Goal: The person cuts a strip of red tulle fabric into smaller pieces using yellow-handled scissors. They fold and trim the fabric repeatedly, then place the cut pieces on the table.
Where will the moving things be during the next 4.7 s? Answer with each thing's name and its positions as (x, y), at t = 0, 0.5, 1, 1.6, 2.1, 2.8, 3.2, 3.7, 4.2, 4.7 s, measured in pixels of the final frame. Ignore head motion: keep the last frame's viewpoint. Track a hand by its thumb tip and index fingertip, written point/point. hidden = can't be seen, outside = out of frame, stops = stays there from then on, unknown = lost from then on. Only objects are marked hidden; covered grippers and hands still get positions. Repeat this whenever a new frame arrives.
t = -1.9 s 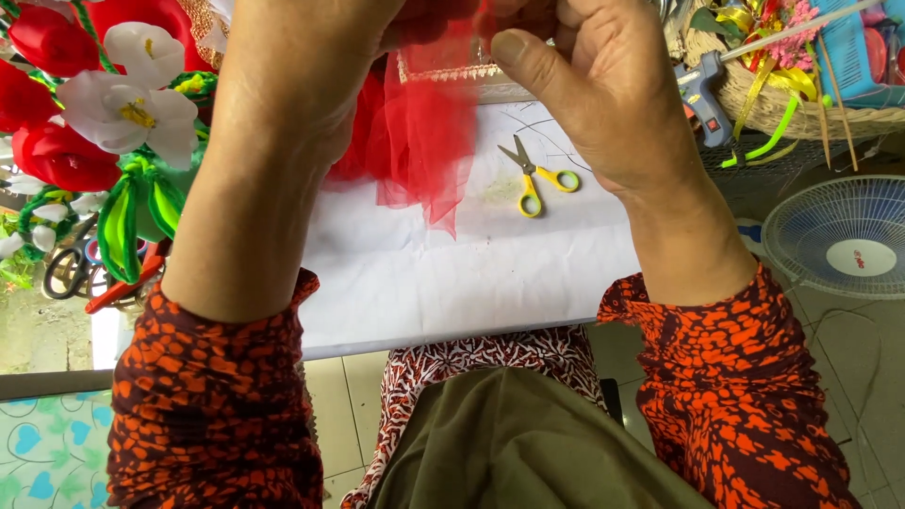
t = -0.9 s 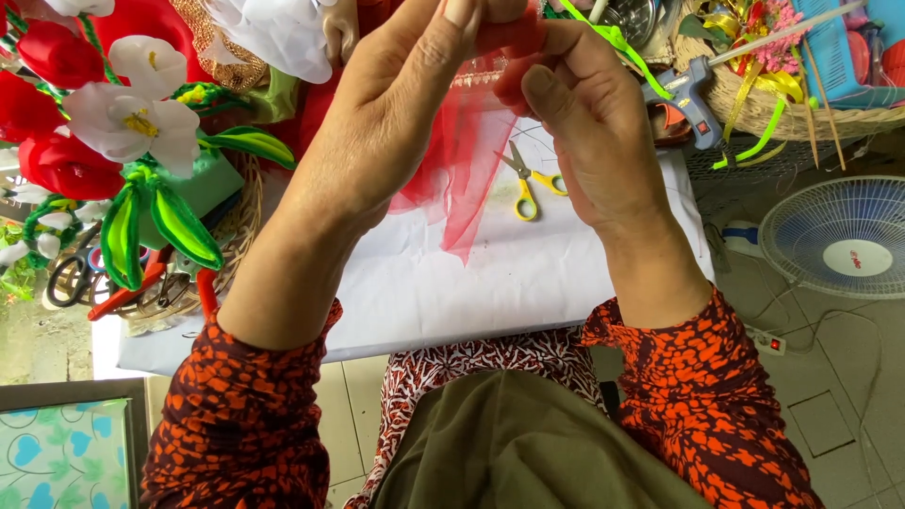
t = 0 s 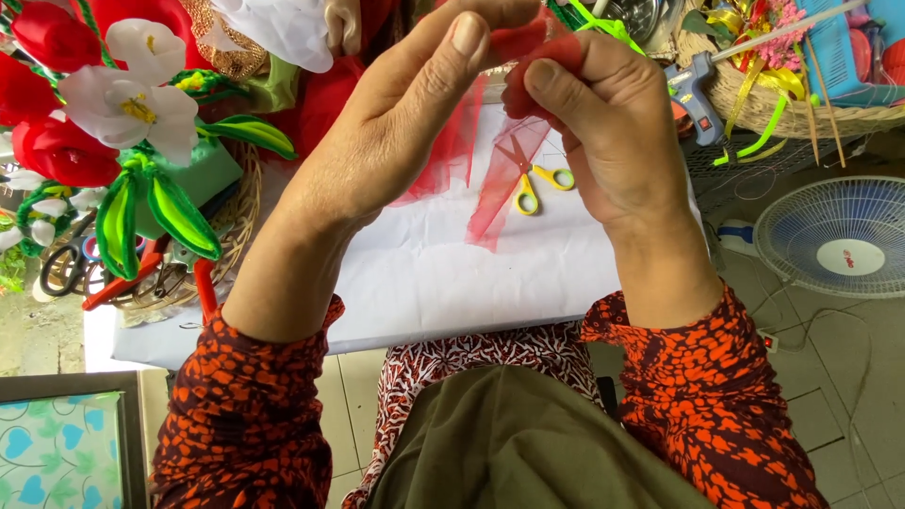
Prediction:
yellow-handled scissors: (530, 174) (530, 174) (530, 174) (530, 174) (530, 174) (530, 174) (530, 174) (530, 174) (519, 159) (501, 159)
long red tulle strip: (516, 127) (507, 142) (474, 203) (456, 228) (460, 231) (459, 233) (459, 236) (462, 241) stops
left hand: (472, 30)/(535, 17) (414, 113)/(427, 67) (408, 224)/(503, 246) (451, 172)/(435, 141) (463, 164)/(449, 153) (476, 175)/(471, 177) (474, 170)/(470, 175) (469, 174)/(467, 178) (466, 178)/(464, 181) (470, 182)/(469, 182)
right hand: (531, 70)/(519, 64) (514, 51)/(490, 62) (492, 88)/(475, 85) (483, 122)/(461, 128) (501, 148)/(463, 145) (493, 156)/(455, 157) (501, 169)/(479, 157) (547, 201)/(558, 171) (563, 200)/(558, 180) (570, 237)/(552, 215)

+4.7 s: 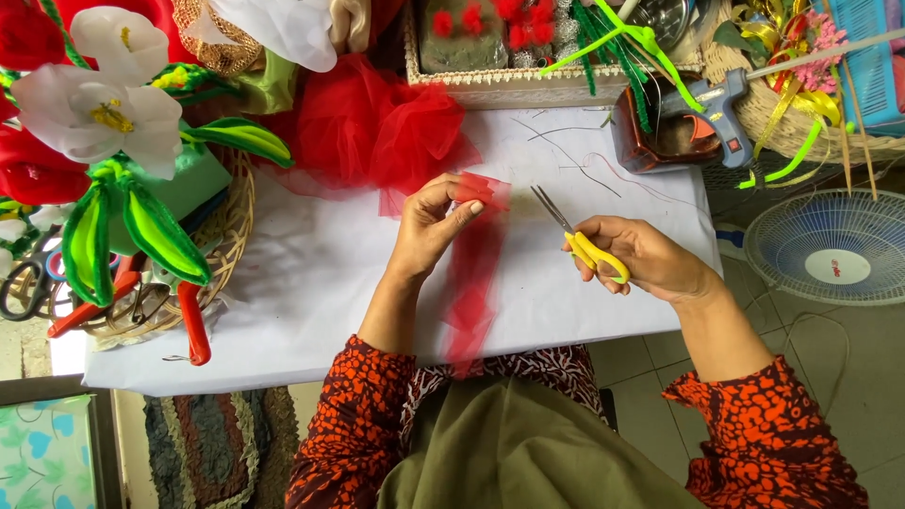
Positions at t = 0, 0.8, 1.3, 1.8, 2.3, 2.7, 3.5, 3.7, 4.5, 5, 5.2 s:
yellow-handled scissors: (580, 242) (551, 228) (551, 236) (551, 231) (546, 230) (550, 230) (529, 229) (546, 189) (538, 159) stops
long red tulle strip: (475, 271) (469, 276) (471, 279) (471, 280) (471, 282) (471, 282) (470, 282) (473, 278) (476, 275) (485, 277) (495, 281)
bunch of small red tulle pieces: hidden hidden hidden hidden hidden hidden hidden hidden hidden (551, 150) (584, 116)
left hand: (486, 205)/(485, 204) (497, 219)/(498, 217) (499, 221)/(500, 218) (505, 228)/(502, 229) (505, 231)/(502, 232) (500, 226)/(497, 228) (504, 226)/(501, 229) (494, 216)/(491, 218) (492, 197)/(495, 191) (456, 186)/(463, 154) (439, 178)/(439, 140)
right hand: (591, 268)/(570, 241) (582, 236)/(543, 236) (576, 249)/(545, 243) (578, 239)/(539, 242) (572, 239)/(533, 242) (572, 242)/(533, 239) (546, 247)/(517, 225) (550, 215)/(539, 193) (484, 186)/(484, 162) (542, 138)/(545, 137) (593, 86)/(596, 89)

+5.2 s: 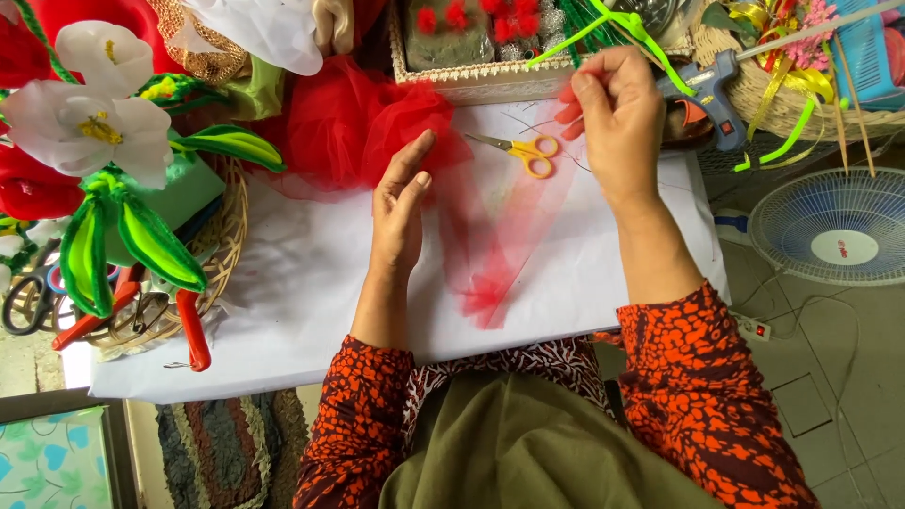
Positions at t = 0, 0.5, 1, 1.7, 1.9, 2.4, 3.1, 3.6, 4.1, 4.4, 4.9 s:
long red tulle strip: (488, 276) (480, 248) (479, 252) (493, 247) (491, 255) (483, 285) stops
bunch of small red tulle pieces: (571, 106) (527, 146) (494, 175) stops
large bundle of red tulle: (362, 130) (362, 130) (362, 130) (362, 130) (362, 130) (362, 130) (347, 113) (333, 114) (340, 133) stops
left hand: (429, 176)/(428, 137) (412, 163)/(403, 121) (482, 202)/(464, 158) (431, 232)/(412, 146) (382, 262)/(357, 203) (402, 304)/(363, 279) (394, 170)/(366, 164) (364, 152)/(339, 160) (363, 234)/(338, 220) (364, 249)/(338, 223) (367, 251)/(338, 218)
right hand: (579, 75)/(582, 78) outside/(571, 10) (500, 156)/(505, 153) (507, 293)/(507, 281) (559, 281)/(554, 268) (559, 187)/(550, 167) (524, 196)/(517, 169) (512, 200)/(504, 170) (589, 191)/(584, 172) (579, 192)/(575, 170) (577, 197)/(587, 173)

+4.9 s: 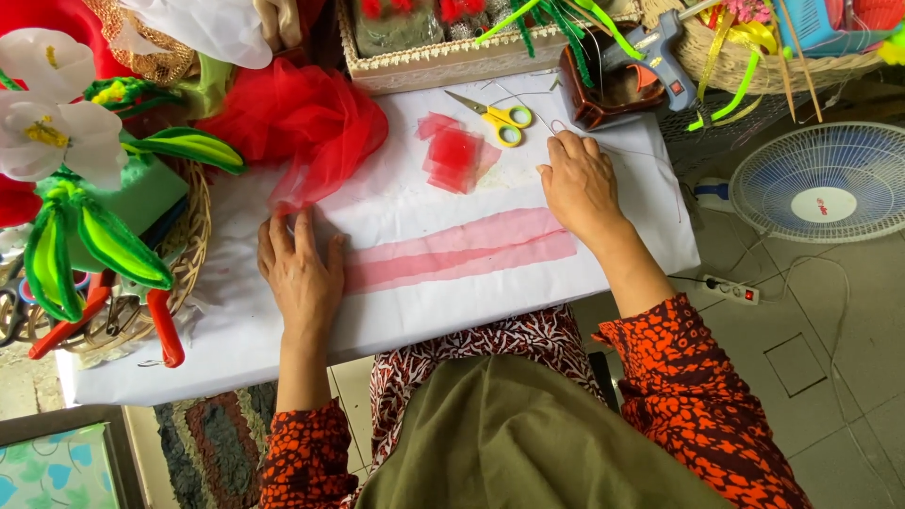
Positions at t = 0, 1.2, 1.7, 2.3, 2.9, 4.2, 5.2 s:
yellow-handled scissors: (495, 116) (495, 116) (495, 116) (466, 120) (460, 126) stops
right hand: (543, 171)/(551, 147) (529, 106)/(512, 100) (522, 105)/(506, 105) (490, 114)/(482, 111) (505, 90)/(505, 100) (451, 100)/(454, 105) (574, 156)/(570, 130)

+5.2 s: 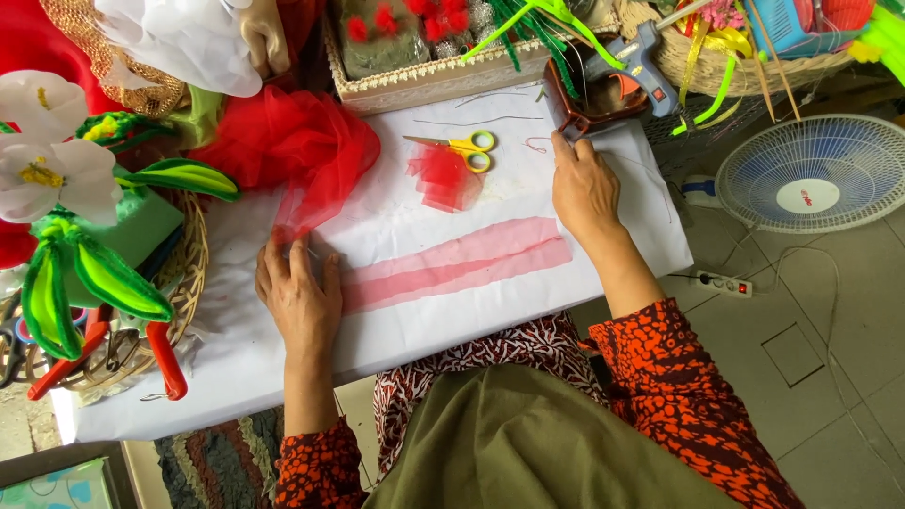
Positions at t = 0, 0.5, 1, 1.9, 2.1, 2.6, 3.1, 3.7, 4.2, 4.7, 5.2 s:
long red tulle strip: (458, 250) (458, 250) (458, 250) (458, 250) (458, 250) (458, 250) (458, 250) (454, 231) (441, 214) (428, 196) (426, 167)
bunch of small red tulle pieces: (443, 174) (443, 174) (443, 174) (443, 174) (428, 169) (427, 109) (431, 144) stops
large bundle of red tulle: (294, 147) (294, 147) (294, 147) (286, 130) (288, 132) (286, 142) stops
thin red thread: (566, 147) (585, 159) (588, 163) (593, 171) stops
left hand: (335, 259)/(304, 235) (334, 259)/(305, 236) (314, 256)/(295, 245) (328, 159)/(302, 161) (338, 168)/(302, 163) (335, 237)/(312, 222) (352, 293)/(338, 282) (325, 274)/(322, 272) (389, 281)/(388, 255) (422, 290)/(411, 256) (446, 274)/(434, 233)
right hand: (562, 164)/(556, 140) (588, 175)/(591, 170) (538, 177)/(538, 156) (456, 190)/(451, 160) (444, 179)/(441, 167) (453, 115)/(438, 86) (526, 232)/(527, 219) (541, 152)/(542, 151) unknown

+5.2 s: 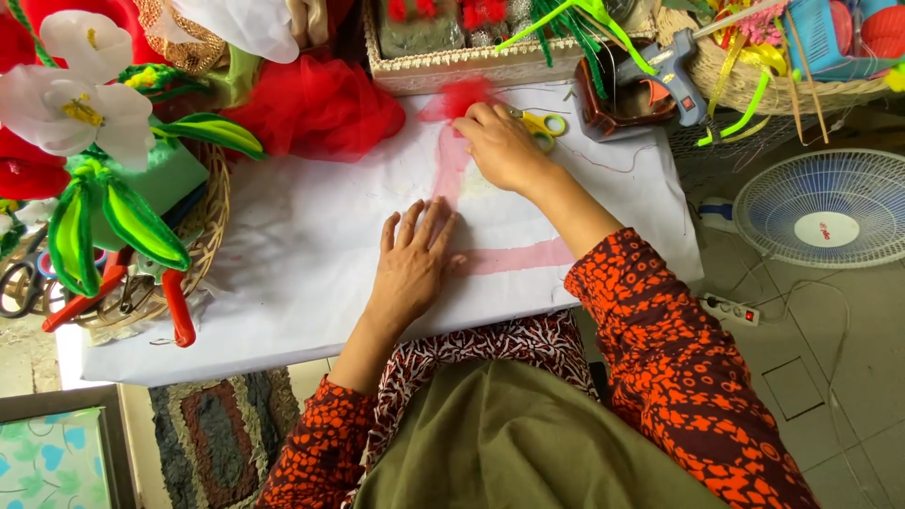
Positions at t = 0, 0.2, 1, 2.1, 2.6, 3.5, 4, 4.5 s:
long red tulle strip: (495, 259) (480, 262) (463, 238) (472, 268) (457, 272) stops
long red tulle strip: (452, 148) (458, 90) hidden hidden hidden hidden hidden hidden
left hand: (461, 257)/(453, 216) (439, 261)/(424, 220) (345, 238)/(341, 219) (367, 288)/(363, 276) (335, 300)/(328, 278) (455, 277)/(448, 276) (450, 269)/(447, 268) (453, 264)/(447, 261)
right hand: (470, 149)/(458, 129) (471, 138)/(460, 107) (583, 238)/(583, 232) (579, 244)/(576, 239) (573, 248)/(572, 238) (558, 255)/(572, 257) (550, 271)/(561, 253) (554, 251)/(560, 249)

